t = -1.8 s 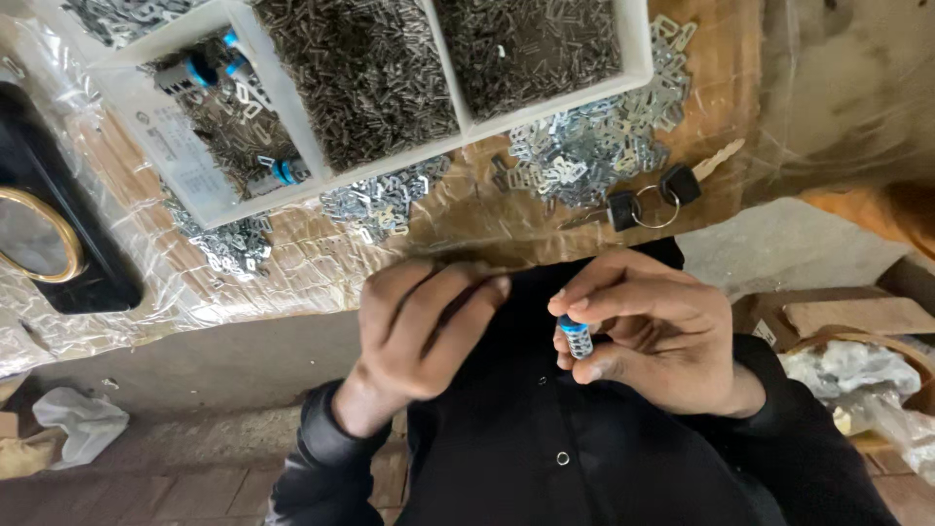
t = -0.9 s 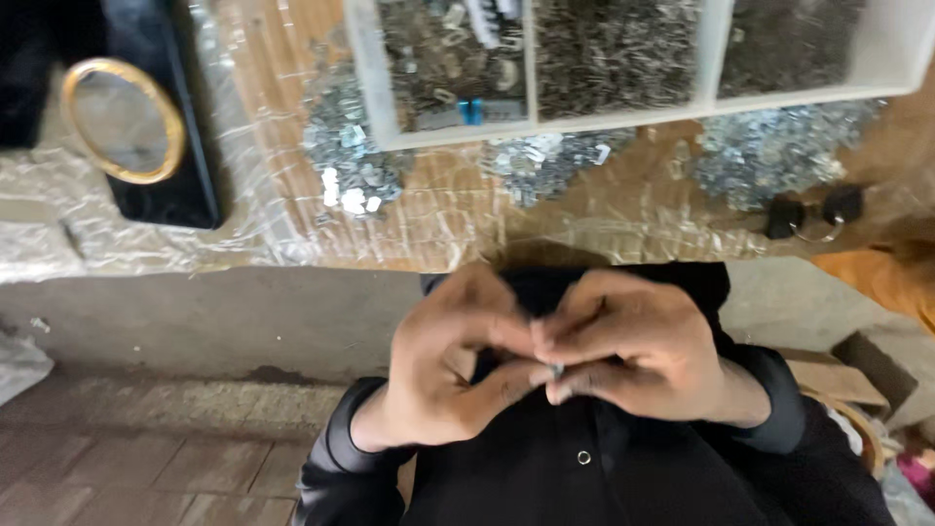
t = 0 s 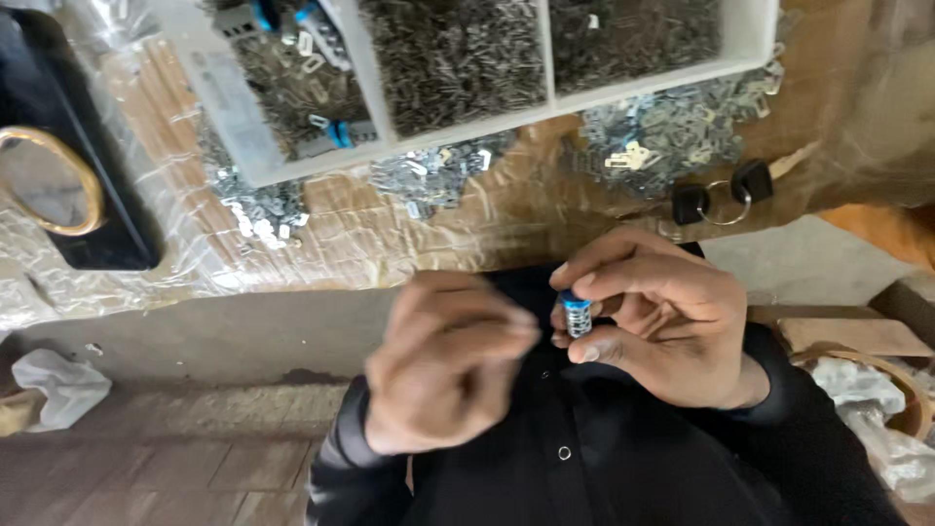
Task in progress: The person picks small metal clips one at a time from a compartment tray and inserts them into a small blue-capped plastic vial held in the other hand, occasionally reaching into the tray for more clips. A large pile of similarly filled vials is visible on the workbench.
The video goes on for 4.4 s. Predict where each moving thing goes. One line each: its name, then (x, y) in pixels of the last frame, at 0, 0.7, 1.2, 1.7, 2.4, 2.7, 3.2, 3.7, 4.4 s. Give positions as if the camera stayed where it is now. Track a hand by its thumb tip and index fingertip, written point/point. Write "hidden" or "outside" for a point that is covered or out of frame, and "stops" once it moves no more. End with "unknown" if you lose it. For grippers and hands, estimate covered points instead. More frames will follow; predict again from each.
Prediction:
blue-capped lock cylinder: (577, 314) (545, 351) (601, 322) (572, 316) (599, 348) (597, 350) (559, 302) (601, 339) (619, 334)
left hand: (496, 321)/(493, 324) (548, 352)/(539, 304) (530, 268)/(521, 264) (554, 334)/(549, 328) (509, 256)/(481, 183) (493, 289)/(491, 273) (533, 323)/(539, 323) (597, 369)/(584, 349) (541, 265)/(536, 231)
right hand: (585, 342)/(581, 286) (563, 370)/(550, 319) (604, 347)/(607, 299) (578, 346)/(579, 294) (602, 369)/(602, 318) (603, 377)/(601, 319) (568, 345)/(562, 293) (613, 378)/(605, 311) (620, 361)/(621, 297)

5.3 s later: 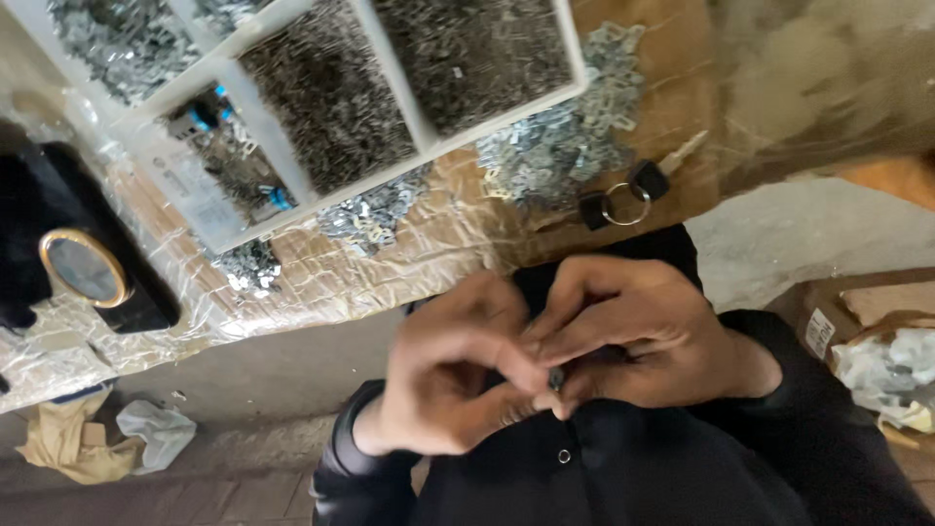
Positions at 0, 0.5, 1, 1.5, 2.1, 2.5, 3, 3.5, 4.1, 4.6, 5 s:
blue-capped lock cylinder: (555, 380) (571, 333) (572, 326) (735, 242) (477, 342) hidden hidden hidden hidden hidden hidden
blue-capped lock cylinder: hidden hidden hidden hidden hidden hidden hidden (390, 35) (399, 84) (396, 104) (401, 103)
black-headed keys on a ring: (624, 199) (624, 199) (624, 199) (628, 197) (388, 356) (376, 501) hidden hidden hidden hidden hidden
left hand: (555, 391)/(557, 370) (567, 369)/(567, 353) (554, 358)/(555, 350) (597, 248)/(608, 211) (435, 365)/(416, 352) (398, 411)/(402, 415) (264, 157)/(234, 151) (350, 89)/(326, 81) (358, 125)/(311, 107) (368, 133)/(324, 121) (362, 141)/(310, 134)
right hand: (563, 385)/(549, 345) (586, 366)/(581, 315) (570, 372)/(582, 317) (738, 265)/(736, 232) (496, 335)/(478, 316) (516, 418)/(474, 318) (331, 139)/(281, 88) (426, 44)/outside (425, 99)/(396, 30) (421, 113)/(400, 55) (432, 105)/(406, 52)

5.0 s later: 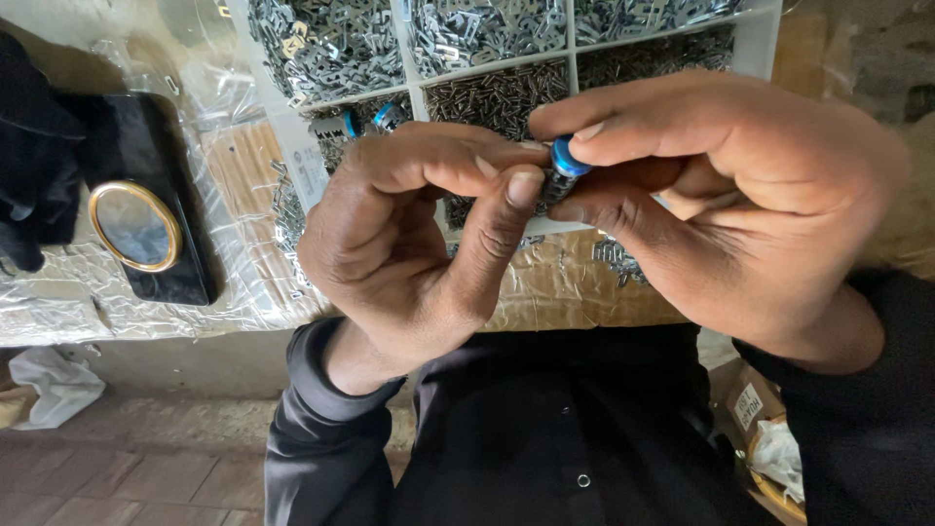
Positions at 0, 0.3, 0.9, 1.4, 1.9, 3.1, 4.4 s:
blue-capped lock cylinder: (564, 167) (564, 162) (593, 111) (572, 159) (597, 117) (575, 138) (561, 169)
left hand: (517, 191)/(478, 175) (525, 186)/(478, 176) (531, 135)/(523, 125) (518, 183)/(463, 165) (539, 130)/(516, 127) (539, 155)/(499, 128) (556, 181)/(523, 163)
right hand: (587, 174)/(595, 130) (587, 168)/(594, 123) (596, 132)/(609, 47) (595, 170)/(608, 116) (598, 140)/(614, 61) (587, 148)/(588, 89) (569, 188)/(575, 136)

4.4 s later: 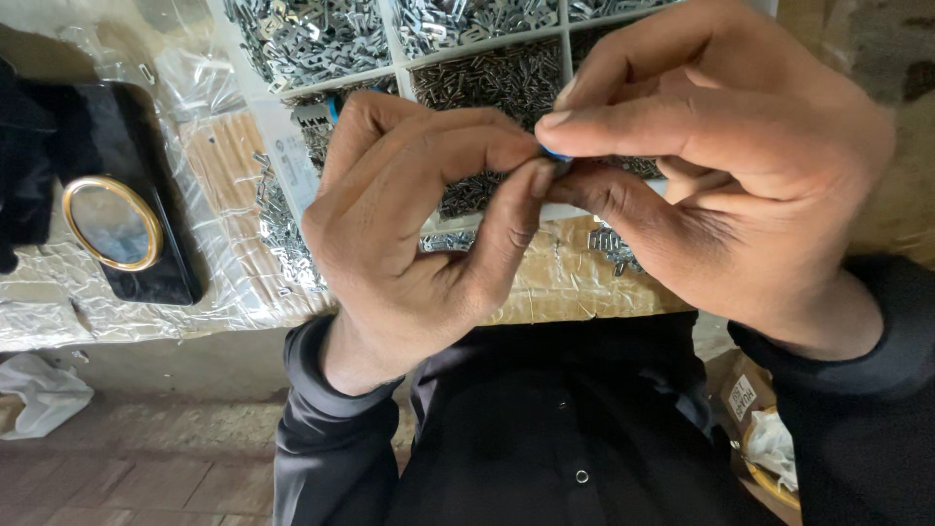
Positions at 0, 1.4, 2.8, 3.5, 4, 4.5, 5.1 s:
blue-capped lock cylinder: (555, 155) (567, 158) (610, 339) (813, 303) (785, 293) (559, 387) (576, 371)
black-headed keys on a ring: hidden hidden hidden (738, 278) (711, 260) stops
left hand: (549, 167)/(515, 149) (548, 187)/(514, 166) (783, 124)/(801, 113) (664, 278)/(677, 271) (495, 320)/(504, 314) (542, 295)/(516, 235) (545, 308)/(514, 247)
right hand: (563, 175)/(569, 120) (566, 173)/(585, 133) (596, 358)/(616, 326) (773, 324)/(866, 275) (745, 317)/(834, 263) (565, 410)/(565, 370) (575, 395)/(581, 354)

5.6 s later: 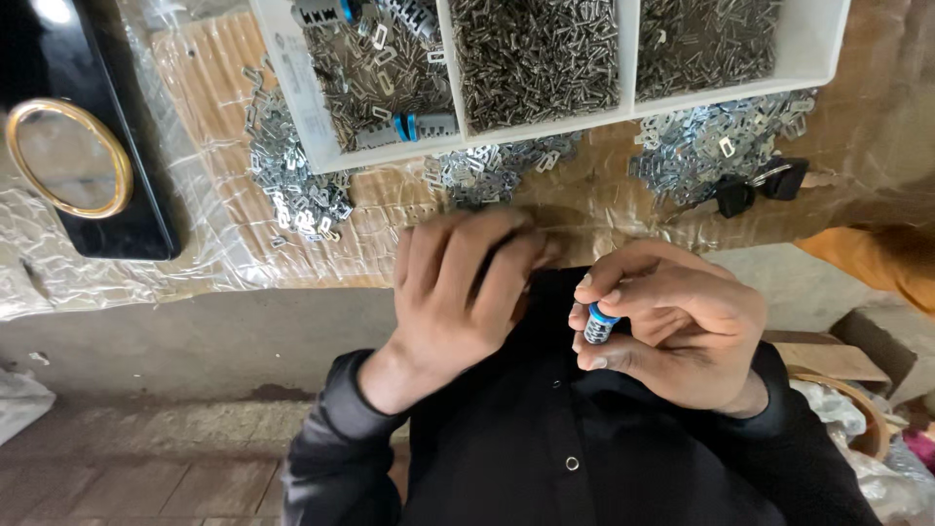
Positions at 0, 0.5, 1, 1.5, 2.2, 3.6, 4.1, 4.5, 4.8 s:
blue-capped lock cylinder: (599, 323) (601, 305) (563, 324) (557, 349) (563, 314) (563, 335) (596, 320) (604, 333) (652, 336)
left hand: (532, 258)/(528, 238) (482, 301)/(501, 282) (568, 354)/(564, 332) (424, 248)/(361, 195) (480, 335)/(461, 337) (430, 278)/(424, 283) (580, 326)/(593, 320) (572, 332)/(583, 313) (585, 264)/(583, 252)
right hand: (595, 344)/(602, 297) (599, 336)/(612, 276) (572, 360)/(565, 316) (569, 373)/(555, 322) (568, 340)/(570, 277) (572, 362)/(568, 310) (602, 346)/(600, 296) (617, 364)/(608, 307) (650, 360)/(657, 305)

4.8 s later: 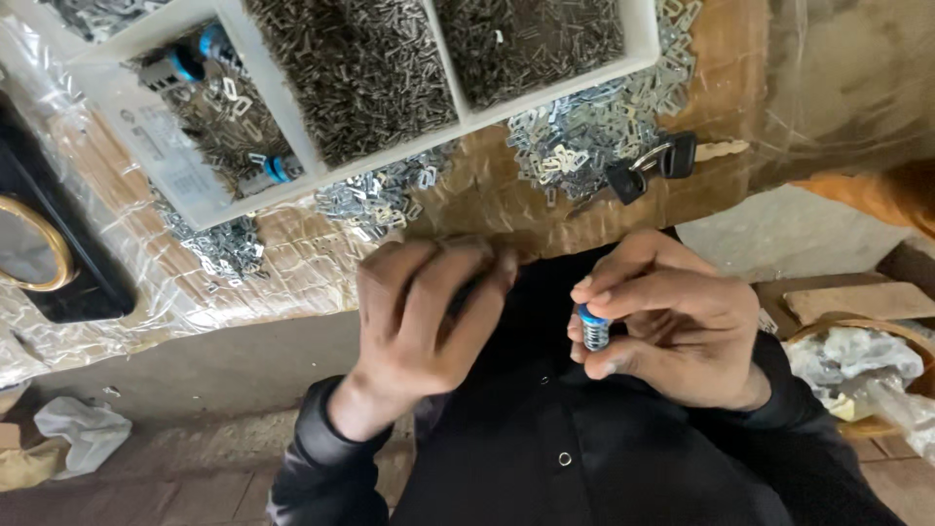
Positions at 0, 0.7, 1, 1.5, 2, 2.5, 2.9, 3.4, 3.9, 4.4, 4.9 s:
blue-capped lock cylinder: (595, 327) (506, 373) (489, 345) (502, 338) (512, 328) (527, 329) (544, 314) (514, 330) (727, 190) (567, 206) hidden
black-headed keys on a ring: (650, 165) (650, 165) (650, 165) (650, 165) (650, 165) (650, 165) (650, 165) (650, 165) (638, 160) (448, 327) hidden
left hand: (518, 263)/(507, 254) (494, 374)/(477, 337) (364, 264)/(295, 232) (391, 308)/(376, 313) (495, 348)/(494, 340) (485, 312)/(457, 289) (448, 316)/(454, 307) (505, 355)/(510, 342) (631, 183)/(635, 132) (495, 299)/(473, 283) (557, 312)/(577, 297)
right hand: (597, 351)/(595, 295) (514, 396)/(497, 352) (512, 374)/(486, 323) (515, 367)/(500, 314) (522, 355)/(512, 298) (537, 364)/(522, 303) (547, 351)/(542, 286) (526, 363)/(512, 309) (745, 206)/(747, 163) (581, 210)/(567, 179) (632, 182)/(614, 165)

